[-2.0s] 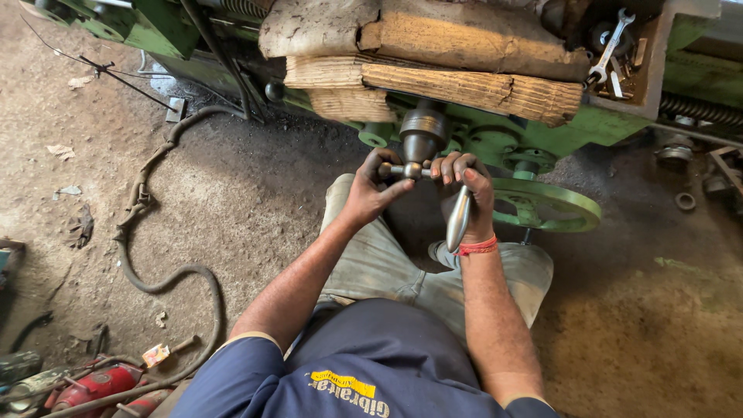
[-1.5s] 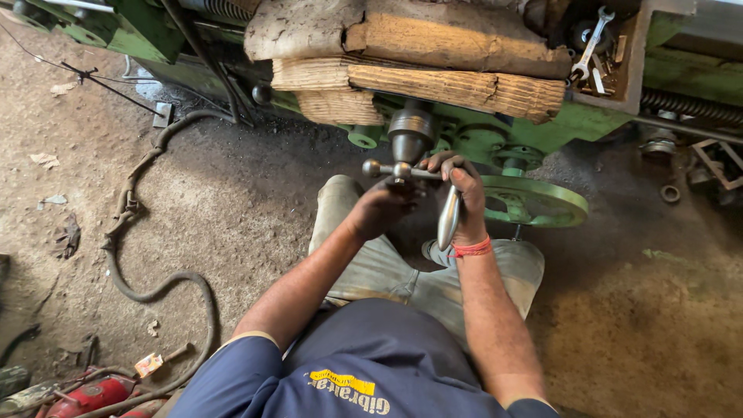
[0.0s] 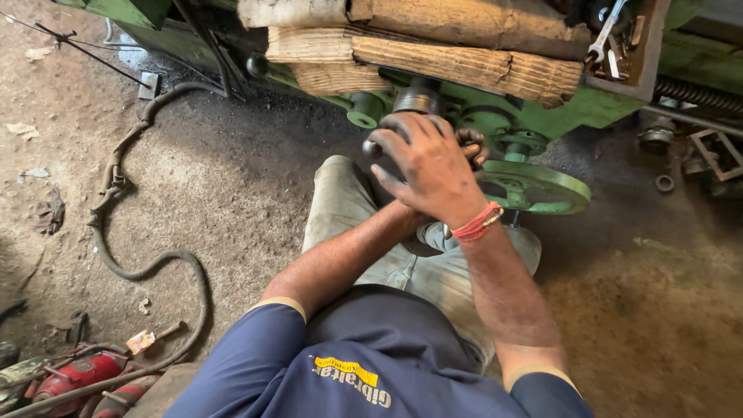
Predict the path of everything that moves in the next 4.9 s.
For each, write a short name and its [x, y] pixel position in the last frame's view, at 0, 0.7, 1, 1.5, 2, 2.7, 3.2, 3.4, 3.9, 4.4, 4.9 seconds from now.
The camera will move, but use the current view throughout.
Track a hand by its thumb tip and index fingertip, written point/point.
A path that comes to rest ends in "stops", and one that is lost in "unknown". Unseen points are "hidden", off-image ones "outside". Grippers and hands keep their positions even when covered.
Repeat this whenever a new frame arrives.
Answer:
left hand: [440, 133]/[464, 130] [438, 139]/[460, 136] [437, 142]/[458, 139] [435, 144]/[455, 141] [432, 146]/[450, 142] unknown
right hand: [374, 172]/[374, 137] [377, 175]/[383, 163] [378, 172]/[384, 163] [380, 172]/[386, 164] [382, 172]/[387, 162] [389, 164]/[391, 156] stops

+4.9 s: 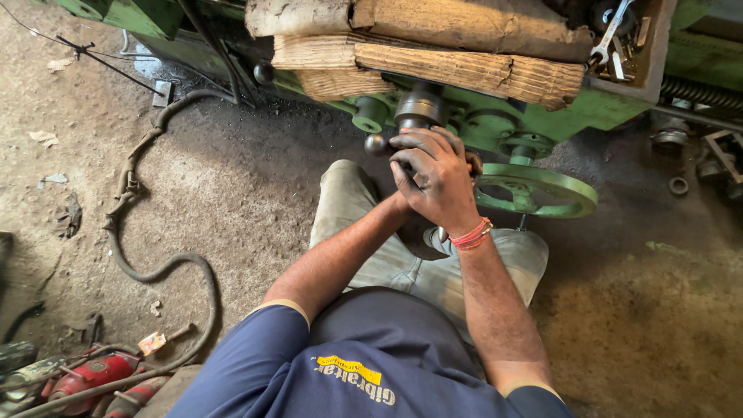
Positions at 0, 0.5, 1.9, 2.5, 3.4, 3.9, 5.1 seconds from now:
left hand: [424, 147]/[431, 136] [423, 148]/[440, 143] [431, 151]/[451, 146] [431, 152]/[436, 142] [421, 153]/[441, 148] [438, 173]/[450, 153] [440, 185]/[447, 171]

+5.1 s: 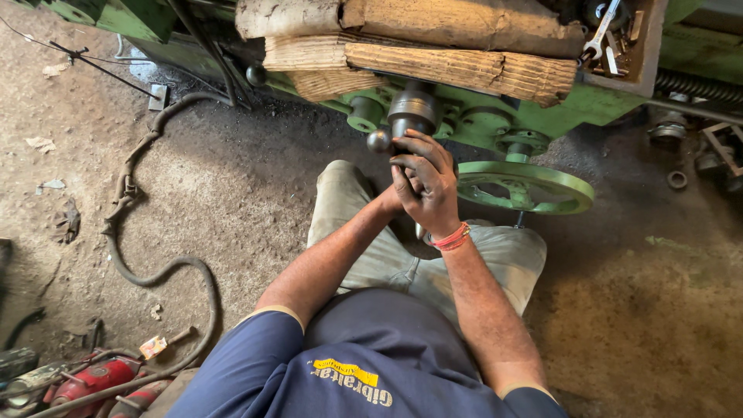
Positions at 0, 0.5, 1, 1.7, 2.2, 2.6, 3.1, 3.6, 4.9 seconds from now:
left hand: [438, 185]/[445, 170] [438, 173]/[445, 154] [426, 187]/[435, 167] [436, 195]/[442, 179] [435, 195]/[442, 178] [433, 190]/[441, 173] [431, 189]/[440, 175] [430, 191]/[435, 169] [427, 185]/[433, 173]
right hand: [395, 169]/[395, 163] [391, 154]/[398, 137] [367, 144]/[380, 140] [367, 142]/[380, 142] [370, 146]/[381, 144] [372, 149]/[383, 143] [379, 150]/[386, 145] [382, 153]/[388, 146] [388, 151]/[396, 143]

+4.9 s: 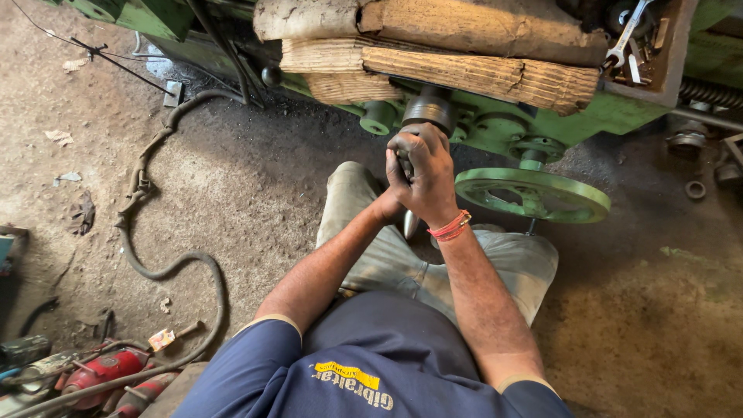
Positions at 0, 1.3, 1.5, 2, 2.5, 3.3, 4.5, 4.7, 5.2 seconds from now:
left hand: [431, 188]/[438, 176] [424, 181]/[434, 167] [424, 182]/[434, 170] [419, 180]/[428, 165] [417, 182]/[430, 172] [415, 178]/[430, 173] [399, 160]/[402, 174] stops
right hand: [389, 152]/[397, 144] [393, 159]/[401, 146] [394, 159]/[402, 146] [395, 162]/[404, 147] [395, 164]/[406, 149] [403, 147]/[411, 142] [410, 144]/[434, 159] [408, 145]/[431, 165] [413, 147]/[434, 165]

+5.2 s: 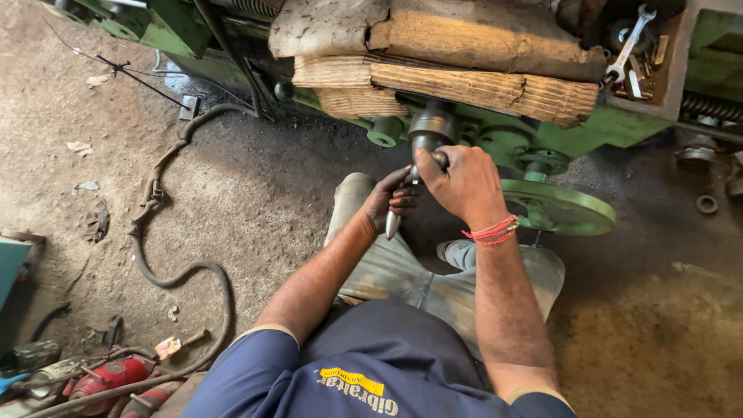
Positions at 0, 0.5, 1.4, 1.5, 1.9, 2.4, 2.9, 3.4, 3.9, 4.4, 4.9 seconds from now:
steel ball crank handle: [418, 173] [411, 176] [408, 180] [408, 180] [409, 180] [409, 180] [415, 176] [417, 174] [415, 175] [427, 166] [434, 155]
left hand: [405, 168]/[411, 177] [393, 170]/[399, 184] [385, 170]/[391, 185] [385, 170]/[393, 185] [385, 169]/[401, 180] [383, 170]/[401, 177] [385, 167]/[397, 171] [381, 164]/[397, 166] [399, 170]/[405, 165] [413, 189]/[414, 166] [423, 172]/[420, 163]
right hand: [418, 155]/[439, 173] [412, 161]/[427, 178] [413, 161]/[431, 184] [416, 161]/[430, 183] [419, 160]/[438, 183] [422, 162]/[439, 186] [428, 158]/[433, 174] [431, 158]/[438, 177] [430, 160]/[436, 177] [446, 185]/[461, 167] [445, 162]/[453, 153]

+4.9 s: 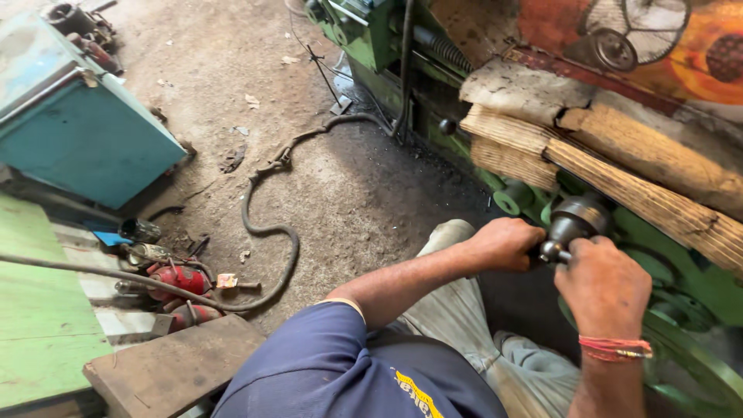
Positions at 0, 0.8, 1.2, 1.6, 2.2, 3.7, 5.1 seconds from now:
steel ball crank handle: [553, 250] [538, 256] [533, 259] [531, 259] [527, 259] stops
left hand: [532, 259]/[532, 249] [521, 260]/[518, 250] [521, 265]/[514, 253] [519, 266]/[512, 254] [506, 261]/[507, 252] [487, 226]/[498, 226] [485, 212]/[481, 235]
right hand: [565, 262]/[577, 258] [551, 270]/[563, 264] [547, 275]/[559, 270] [547, 276]/[560, 270] [543, 277]/[555, 270] [539, 274]/[553, 269] [536, 274]/[554, 276]

